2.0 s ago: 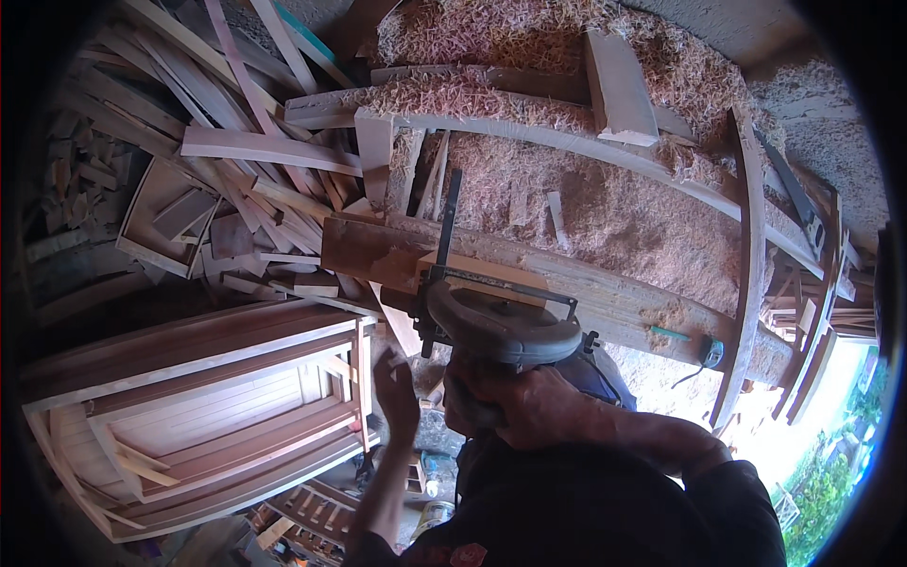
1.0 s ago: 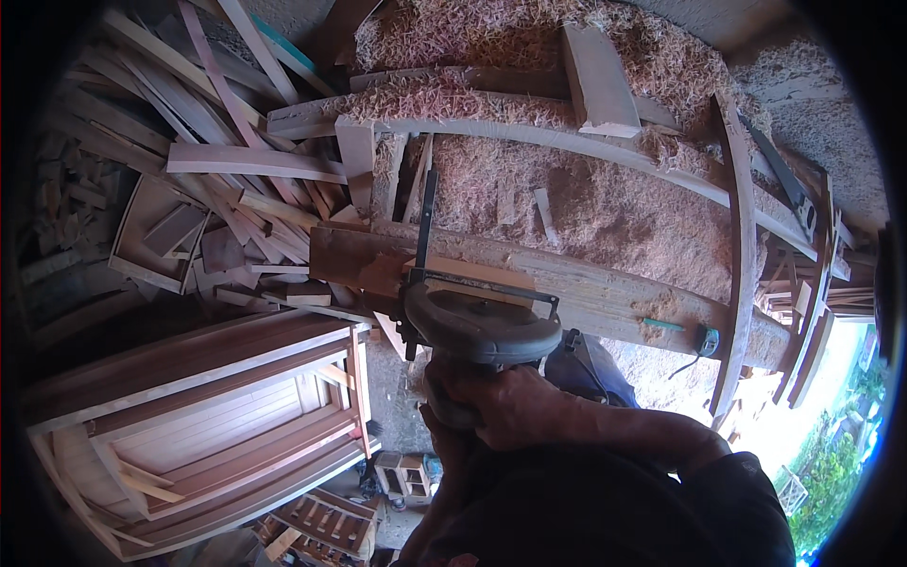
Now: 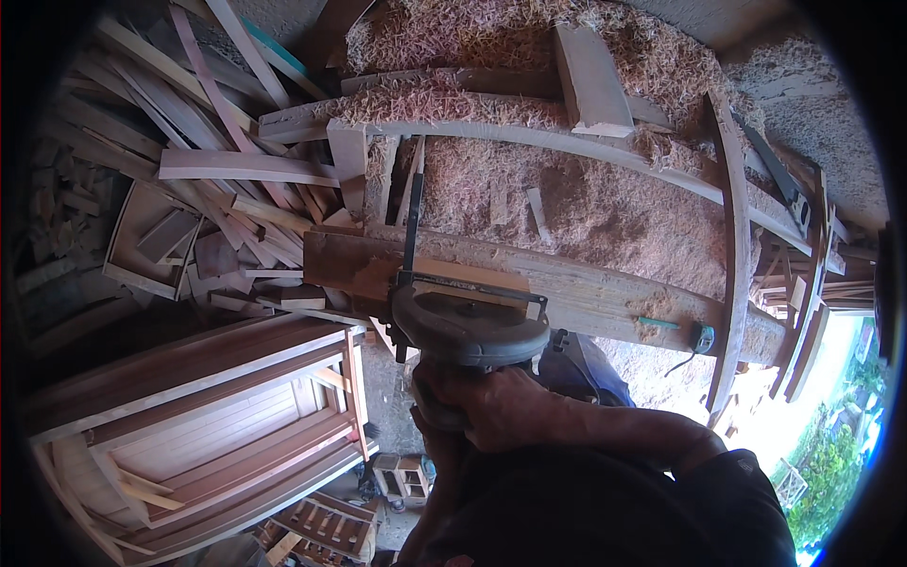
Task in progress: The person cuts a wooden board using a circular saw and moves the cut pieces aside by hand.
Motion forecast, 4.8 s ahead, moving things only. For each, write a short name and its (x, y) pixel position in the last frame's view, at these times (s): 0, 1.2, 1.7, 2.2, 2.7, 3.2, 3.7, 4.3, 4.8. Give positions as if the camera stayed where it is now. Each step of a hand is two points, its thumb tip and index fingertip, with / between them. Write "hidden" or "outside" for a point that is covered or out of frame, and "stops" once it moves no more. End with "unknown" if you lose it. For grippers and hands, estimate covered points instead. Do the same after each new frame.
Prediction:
handheld circular saw: (462, 339) (453, 337) (452, 337) (447, 336) (443, 334) (442, 334) (440, 336) (427, 330) (427, 327)
left hand: (449, 396)/(440, 375) (448, 400)/(420, 387) (446, 394)/(427, 378) (428, 389)/(420, 371) (434, 387)/(428, 365) (428, 397)/(421, 374) (420, 394)/(415, 376) (412, 380)/(396, 363) (412, 388)/(393, 375)
right hand: (470, 421)/(443, 394) (459, 420)/(429, 391) (458, 415)/(434, 388) (456, 417)/(415, 374) (451, 416)/(425, 383) (446, 411)/(425, 385) (441, 412)/(409, 379) (426, 411)/(404, 382) (427, 409)/(400, 377)

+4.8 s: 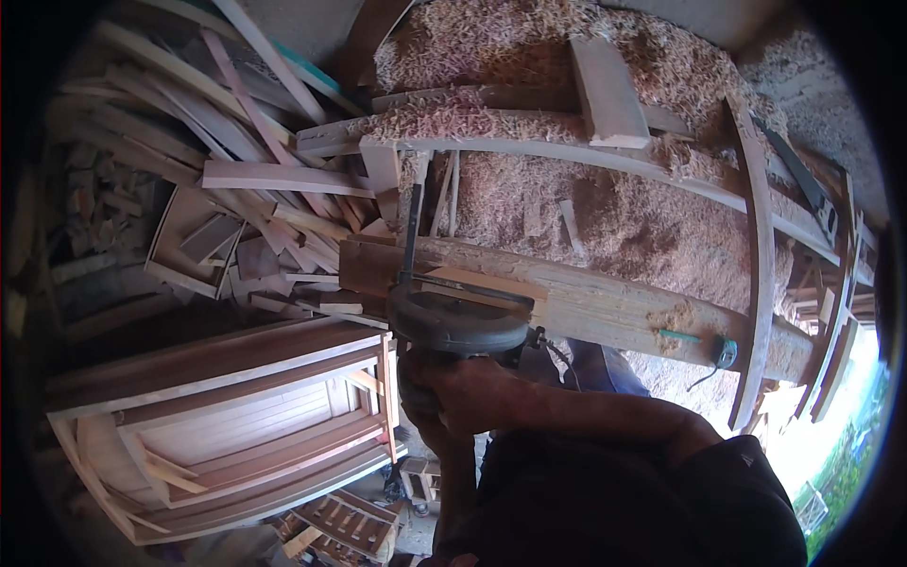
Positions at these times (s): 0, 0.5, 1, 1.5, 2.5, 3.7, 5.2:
handheld circular saw: (451, 333) (449, 334) (444, 331) (437, 331) (412, 322) (313, 295) (661, 328)
short slotted wooden block: (483, 285) (483, 285) (483, 285) (483, 285) (483, 285) (483, 285) (419, 318)
left hand: (436, 391)/(420, 378) (436, 396)/(418, 380) (427, 398)/(424, 382) (438, 390)/(403, 386) (371, 393)/(390, 368) (317, 367)/(300, 352) (437, 312)/(383, 323)
right hand: (444, 408)/(420, 377) (442, 413)/(420, 380) (439, 408)/(414, 375) (432, 410)/(411, 378) (407, 394)/(381, 352) (322, 356)/(293, 322) (682, 355)/(681, 326)

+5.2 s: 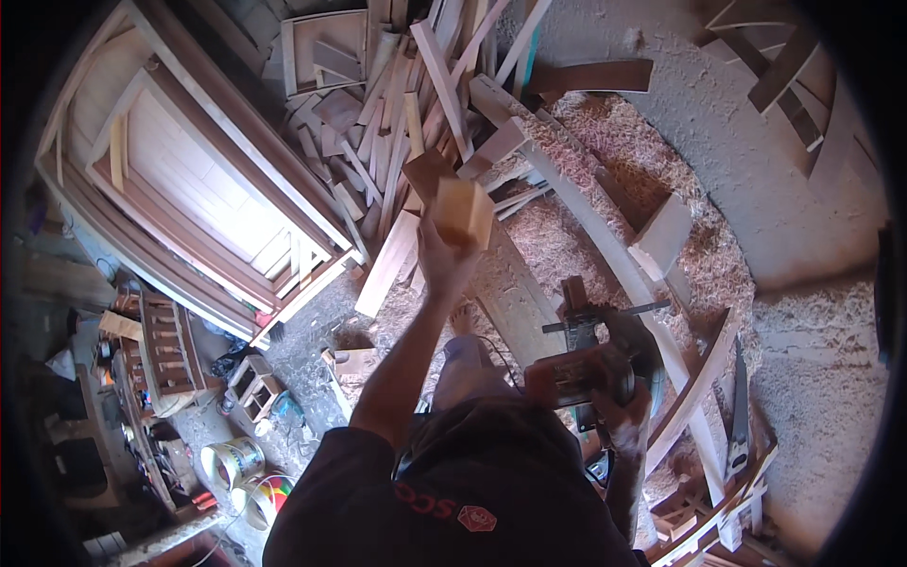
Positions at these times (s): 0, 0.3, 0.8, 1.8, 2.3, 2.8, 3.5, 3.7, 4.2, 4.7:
handheld circular saw: (595, 366) (596, 365) (603, 360) (556, 359) (488, 341) (497, 344) (508, 347) (510, 344) (507, 345) (503, 340)
short slotted wooden block: (462, 214) (470, 259) (489, 261) (474, 246) (475, 243) (477, 246) (483, 256) stops
left hand: (467, 229)/(431, 198) (488, 302)/(450, 269) (523, 319)/(476, 282) (450, 261)/(439, 244) (448, 287)/(486, 233) (457, 279)/(495, 235) (448, 278)/(487, 232) (446, 280)/(484, 231) (446, 279)/(484, 231) (443, 272)/(484, 227)
right hand: (597, 394)/(607, 380) (597, 391)/(602, 372) (602, 390)/(608, 370) (537, 420)/(555, 376) (475, 393)/(495, 348) (467, 387)/(488, 347) (461, 384)/(472, 344) (467, 388)/(475, 342) (465, 387)/(474, 343) (456, 380)/(468, 336)

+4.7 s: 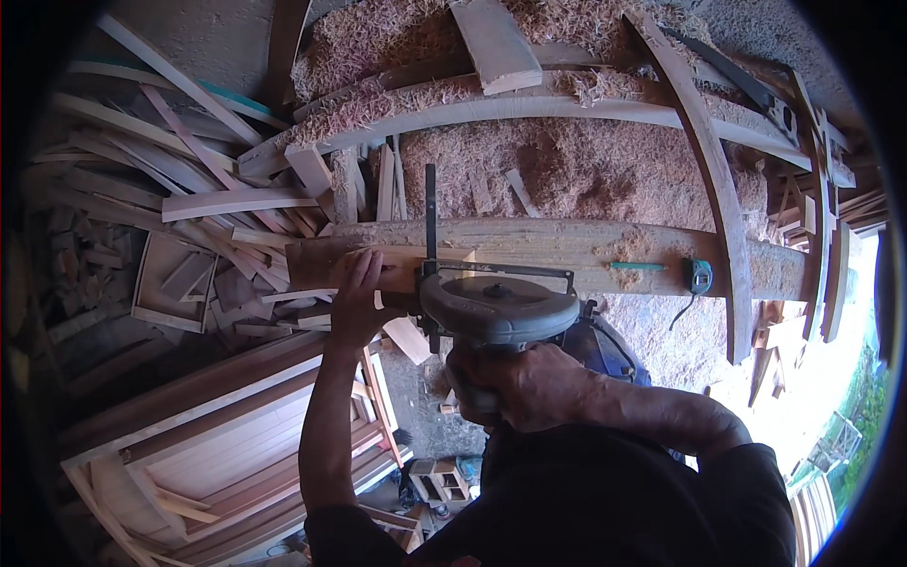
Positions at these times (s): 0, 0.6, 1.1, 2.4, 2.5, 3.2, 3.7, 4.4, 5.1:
handheld circular saw: (492, 327) (475, 328) (453, 338) (422, 329) (420, 328) (414, 316) (411, 314) (406, 311) (419, 313)
short slotted wooden block: (407, 271) (394, 273) (386, 268) (375, 265) (374, 265) (403, 260) (402, 259) (412, 254) (412, 254)
left hand: (403, 314)/(376, 252) (401, 310)/(376, 249) (399, 302)/(383, 246) (377, 300)/(377, 246) (376, 299)/(374, 244) (364, 300)/(348, 248) (363, 294)/(355, 249) (357, 345)/(354, 334) (426, 376)/(407, 366)
right hand: (498, 404)/(463, 365) (495, 392)/(461, 365) (490, 383)/(449, 346) (452, 377)/(412, 342) (449, 377)/(411, 343) (427, 386)/(391, 355) (423, 387)/(387, 356) (420, 383)/(387, 353) (413, 385)/(387, 358)

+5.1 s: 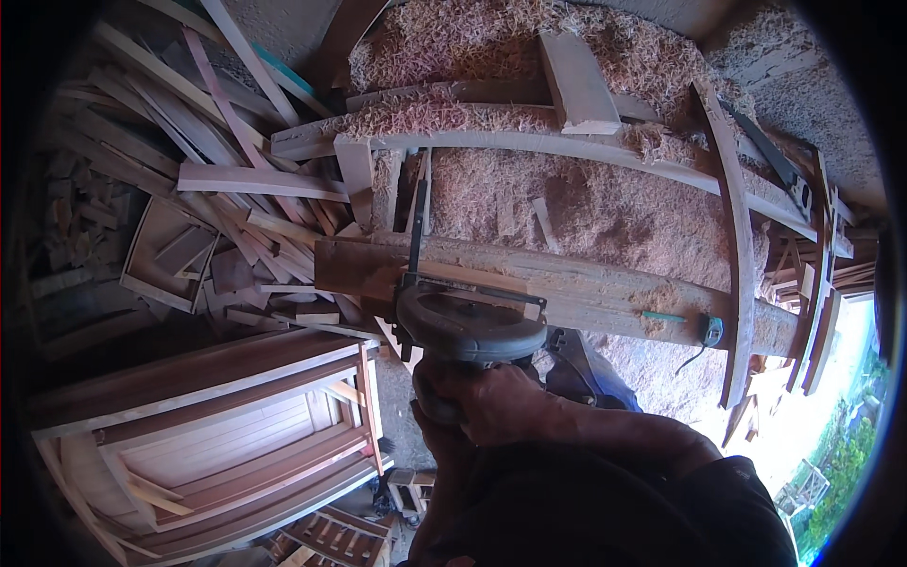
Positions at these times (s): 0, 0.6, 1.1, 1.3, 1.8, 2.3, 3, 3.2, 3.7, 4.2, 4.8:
handheld circular saw: (463, 339) (453, 340) (450, 338) (448, 338) (444, 336) (442, 333) (437, 330) (433, 327) (420, 325) (410, 324) (402, 323)
left hand: (455, 401)/(435, 388) (441, 390)/(432, 373) (440, 389)/(426, 372) (441, 388)/(424, 373) (440, 386)/(418, 374) (447, 401)/(409, 394) (437, 396)/(410, 396) (428, 397)/(407, 394) (409, 394)/(394, 374) (402, 379)/(388, 372) (397, 373)/(383, 371)
right hand: (465, 415)/(439, 385) (456, 418)/(431, 391) (451, 416)/(430, 390) (452, 416)/(430, 390) (443, 412)/(423, 387) (437, 408)/(413, 379) (427, 406)/(407, 374) (423, 403)/(406, 372) (415, 403)/(390, 372) (404, 401)/(377, 367) (388, 395)/(370, 365)

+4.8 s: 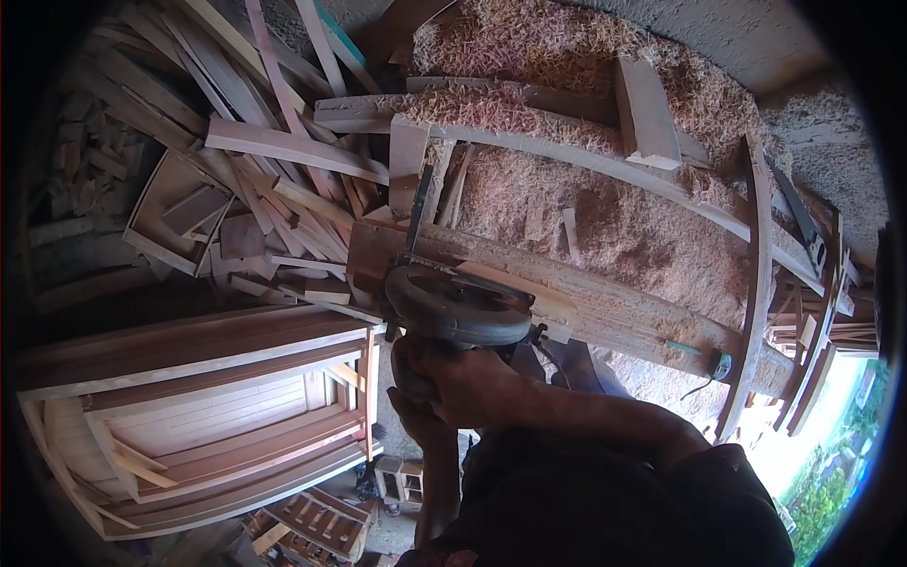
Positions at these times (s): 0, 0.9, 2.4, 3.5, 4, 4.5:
handheld circular saw: (446, 320) (440, 323) (422, 314) (427, 306) (442, 329) (623, 301)
left hand: (426, 367)/(411, 363) (415, 372)/(426, 369) (394, 364)/(408, 363) (398, 371)/(408, 362) (428, 408)/(415, 391) (524, 325)/(498, 318)
right hand: (437, 396)/(421, 364) (446, 378)/(441, 343) (427, 366)/(428, 335) (419, 378)/(410, 342) (479, 396)/(462, 363) (651, 359)/(649, 327)

